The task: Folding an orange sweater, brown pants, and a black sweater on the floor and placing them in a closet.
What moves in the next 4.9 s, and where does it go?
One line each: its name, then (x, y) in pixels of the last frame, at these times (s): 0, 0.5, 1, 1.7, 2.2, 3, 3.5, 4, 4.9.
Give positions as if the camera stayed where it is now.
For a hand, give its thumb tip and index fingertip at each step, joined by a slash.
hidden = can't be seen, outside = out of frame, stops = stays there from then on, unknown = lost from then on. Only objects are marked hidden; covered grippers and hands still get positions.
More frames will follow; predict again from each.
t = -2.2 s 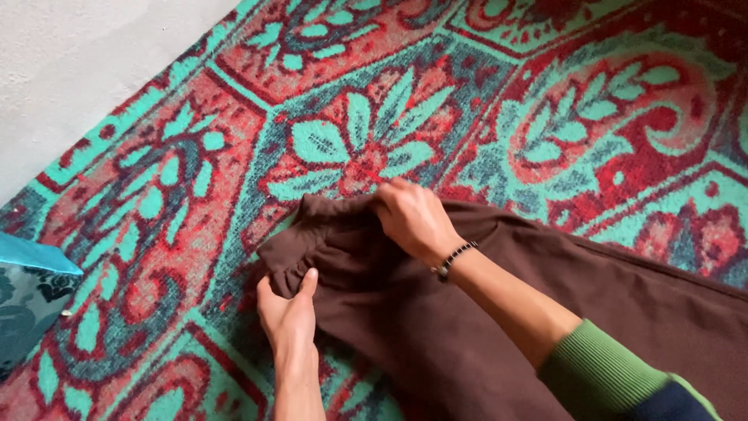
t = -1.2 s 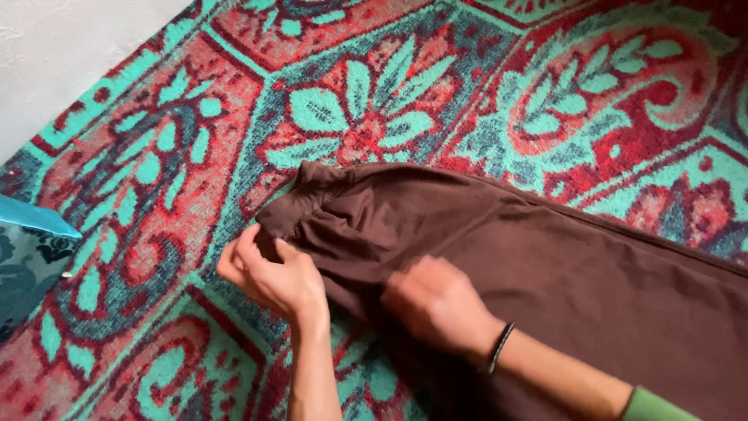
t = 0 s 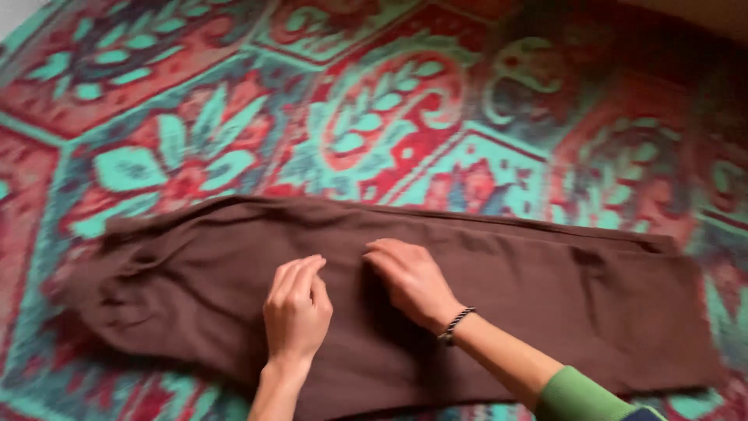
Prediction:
brown pants: (392, 306) (410, 299) (416, 297) (415, 278) (415, 276) (439, 285) (439, 285) (414, 284) (420, 287)
left hand: (307, 275)/(323, 262) (363, 220)/(360, 206) (361, 203)/(366, 198) (478, 229)/(469, 223) (526, 252)/(523, 226) (528, 254)/(521, 218) (250, 245)/(231, 228) (164, 224)/(146, 226) (174, 286)/(157, 262)
right hand: (388, 267)/(368, 256) (483, 242)/(498, 235) (504, 231)/(520, 230) (662, 256)/(661, 253) (676, 240)/(692, 243) (614, 268)/(621, 244) (452, 257)/(446, 238) (303, 265)/(311, 224) (306, 280)/(309, 242)

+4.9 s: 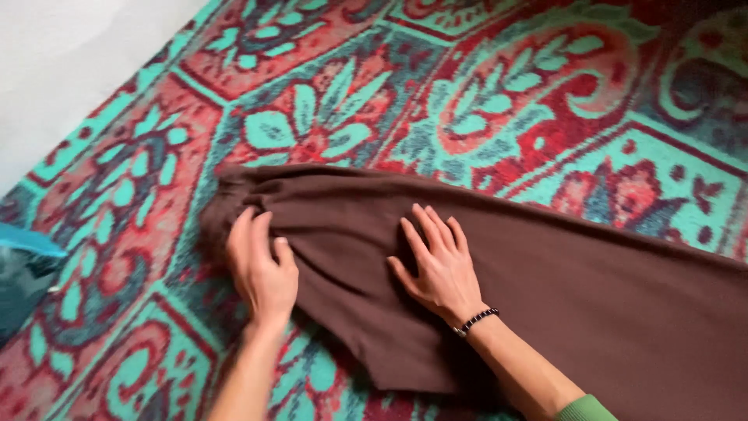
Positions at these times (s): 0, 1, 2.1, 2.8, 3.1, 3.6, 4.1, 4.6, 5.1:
brown pants: (514, 298) (499, 290) (499, 290) (499, 290) (499, 290) (526, 279) (467, 276) (427, 267) (421, 265)
left hand: (277, 238)/(267, 214) (336, 293)/(298, 231) (347, 225)/(343, 188) (583, 274)/(577, 226) (589, 274)/(583, 226) (584, 273)/(576, 230) (631, 281)/(636, 264) (644, 318)/(638, 287) (728, 314)/(729, 270)
right hand: (392, 260)/(402, 222) (350, 315)/(371, 235) (431, 257)/(440, 229) (744, 306)/outside outside outside outside (634, 396)/(649, 350) (707, 314)/(715, 276)

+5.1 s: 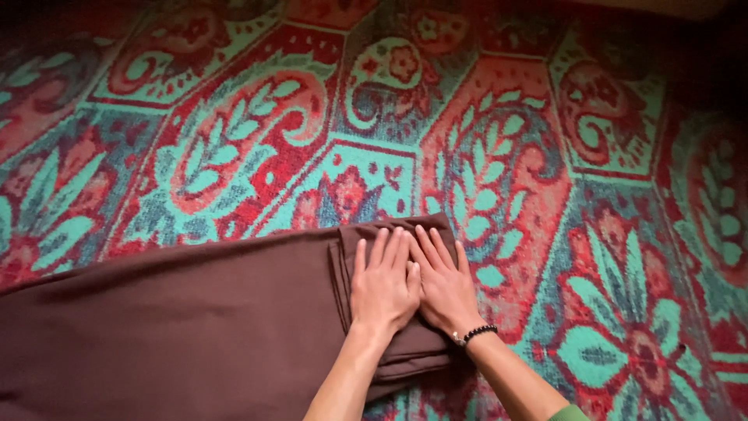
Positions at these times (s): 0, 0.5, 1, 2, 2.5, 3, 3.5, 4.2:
brown pants: (228, 322) (228, 322) (204, 351) (293, 326) (266, 323) (240, 318) (239, 319) (248, 326)
left hand: (417, 268)/(409, 236) (412, 356)/(404, 316) (374, 371)/(370, 340) outside (249, 394)/(250, 372) (262, 365)/(244, 362) (227, 368)/(199, 365) (83, 413)/(27, 392)
right hand: (413, 272)/(406, 243) (408, 337)/(416, 297) (446, 289)/(442, 296) (496, 291)/(494, 280) (420, 321)/(418, 265) (291, 322)/(303, 279) (268, 350)/(269, 298) (316, 334)/(310, 291)

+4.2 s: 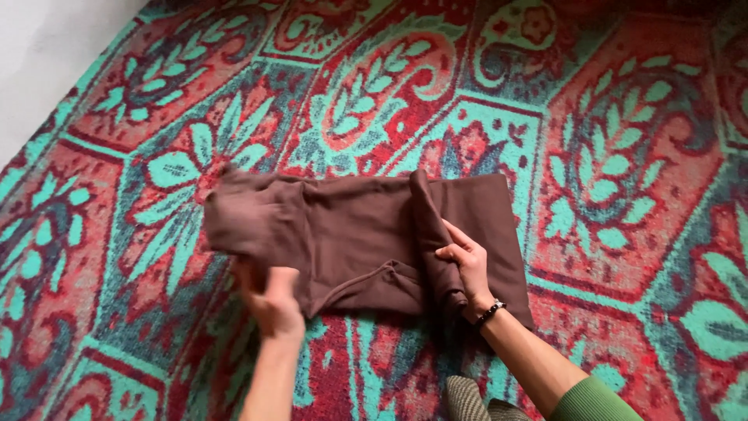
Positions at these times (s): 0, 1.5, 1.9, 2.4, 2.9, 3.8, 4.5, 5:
brown pants: (374, 246) (426, 241) (422, 245) (423, 245) (432, 245) (423, 244) (416, 248) (486, 247)
left hand: (286, 267)/(253, 246) (342, 262)/(326, 263) (343, 272)/(325, 272) (346, 260)/(340, 249) (341, 255)/(339, 260) (370, 265)/(361, 233) (415, 285)/(416, 243) (421, 286)/(420, 245)
right hand: (441, 253)/(436, 220) (341, 184)/(363, 187) (335, 172)/(354, 160) (357, 259)/(353, 225) (350, 285)/(363, 220) (388, 182)/(400, 145) (450, 233)/(460, 228) (704, 226)/(698, 220)

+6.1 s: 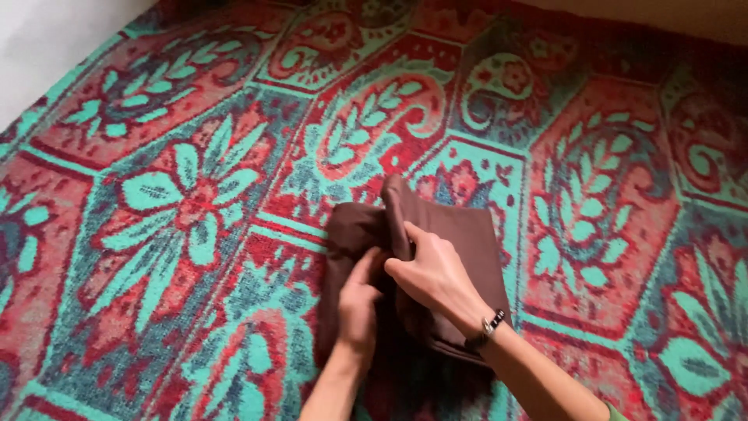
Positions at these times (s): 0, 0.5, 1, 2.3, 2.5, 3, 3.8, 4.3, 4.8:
brown pants: (418, 281) (402, 281) (405, 283) (402, 279) (413, 219) (416, 282) (416, 282) (416, 282) (422, 292)
left hand: (382, 297)/(376, 249) (347, 264)/(347, 251) (381, 270)/(369, 236) (369, 257)/(348, 258) (440, 204)/(427, 188) (404, 311)/(413, 301) (363, 224)/(355, 211) (382, 275)/(351, 247) (376, 288)/(372, 305)
right hand: (399, 266)/(400, 260) (395, 277)/(403, 234) (392, 247)/(386, 212) (448, 280)/(440, 276) (517, 200)/(470, 219) (532, 277)/(523, 259) (441, 246)/(446, 219) (475, 269)/(484, 246) (483, 290)/(470, 298)

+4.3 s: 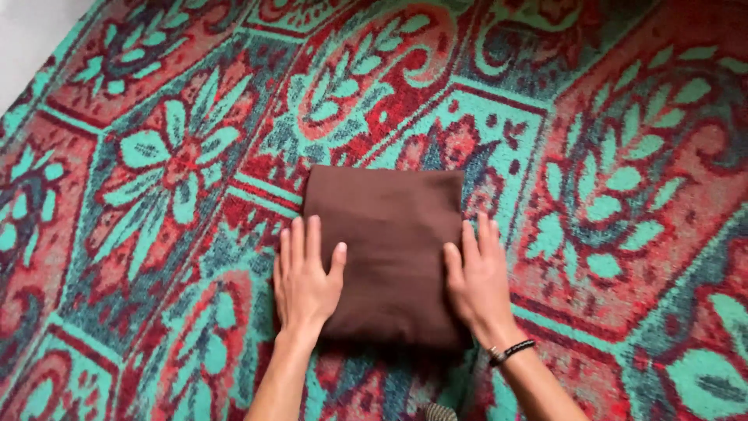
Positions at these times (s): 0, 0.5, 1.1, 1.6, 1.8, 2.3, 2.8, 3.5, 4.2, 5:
brown pants: (386, 257) (379, 271) hidden hidden hidden hidden hidden hidden hidden hidden
left hand: (341, 249)/(314, 217) (320, 266)/(326, 280) unknown
right hand: (449, 249)/(467, 223) (436, 278)/(429, 283) unknown

